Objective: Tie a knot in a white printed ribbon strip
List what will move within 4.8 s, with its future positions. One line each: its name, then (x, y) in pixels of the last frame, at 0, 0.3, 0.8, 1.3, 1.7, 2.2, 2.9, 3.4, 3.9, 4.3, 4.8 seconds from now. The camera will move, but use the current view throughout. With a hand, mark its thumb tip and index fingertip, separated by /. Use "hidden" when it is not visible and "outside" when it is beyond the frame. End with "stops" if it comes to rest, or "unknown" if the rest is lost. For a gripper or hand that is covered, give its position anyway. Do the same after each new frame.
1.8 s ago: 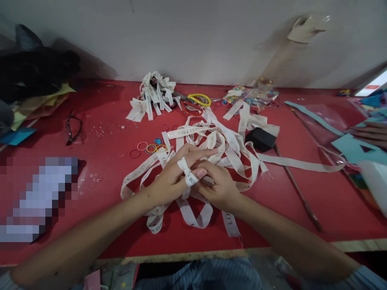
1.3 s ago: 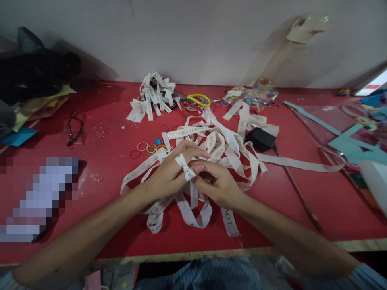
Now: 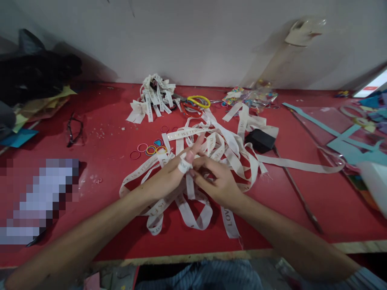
white printed ribbon strip: (185, 167) (187, 166) (187, 166) (190, 170) (188, 169) (187, 169) (189, 168) (190, 166) (192, 166) stops
left hand: (197, 154)/(209, 141) (202, 159)/(208, 137) (204, 166)/(211, 132) (207, 175)/(214, 142) (203, 169)/(212, 142) (200, 167)/(211, 143) (202, 169)/(210, 141) (203, 162)/(211, 140) (205, 164)/(211, 143) (204, 161)/(213, 141) (199, 162)/(207, 147)
right hand: (192, 173)/(192, 173) (192, 173)/(193, 178) (190, 175)/(187, 173) (191, 175)/(192, 175) (190, 173)/(192, 175) (190, 172)/(192, 170) (191, 168)/(195, 171) (191, 166)/(195, 170) (193, 166)/(196, 168) stops

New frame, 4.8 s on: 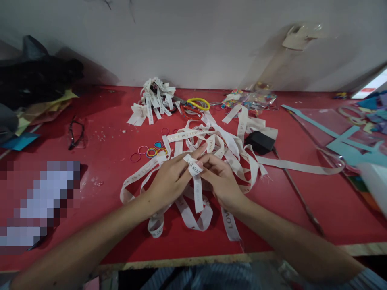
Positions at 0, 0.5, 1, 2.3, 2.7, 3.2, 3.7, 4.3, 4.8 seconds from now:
white printed ribbon strip: (194, 168) (197, 167) (197, 168) (203, 162) (204, 164) (200, 160) (197, 158) (197, 158) (202, 159)
left hand: (199, 164)/(207, 149) (200, 168)/(209, 149) (201, 171)/(211, 151) (198, 167)/(207, 166) (197, 163)/(208, 154) (195, 159)/(200, 153) (191, 157)/(202, 149) (194, 158)/(201, 152) (197, 162)/(203, 155)
right hand: (194, 167)/(198, 170) (193, 170)/(200, 171) (195, 170)/(202, 173) (200, 163)/(207, 168) (199, 162)/(203, 165) (195, 163)/(195, 161) (195, 163)/(196, 167) (196, 162)/(195, 164) (201, 162)/(198, 163)

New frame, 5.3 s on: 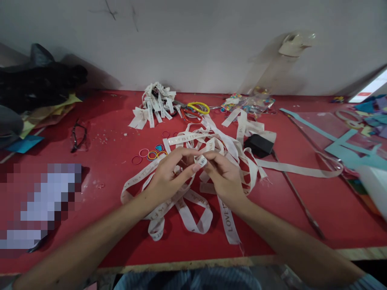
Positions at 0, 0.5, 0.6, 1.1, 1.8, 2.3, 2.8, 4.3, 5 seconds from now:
white printed ribbon strip: (200, 162) (199, 166) (198, 167) (196, 168) (197, 169) (202, 163) (206, 161) (205, 168) (204, 169)
left hand: (201, 169)/(204, 154) (199, 164)/(198, 162) (197, 163)/(197, 163) (193, 162)/(194, 165) (196, 162)/(193, 166) (196, 162)/(194, 167) (204, 175)/(201, 171) (205, 178)/(207, 177) (204, 179)/(208, 177)
right hand: (203, 161)/(198, 162) (199, 164)/(196, 166) (198, 165)/(196, 166) (197, 168)/(200, 171) (199, 164)/(198, 165) (205, 158)/(203, 160) (207, 154)/(208, 158) (199, 160)/(199, 165) (197, 160)/(199, 165)

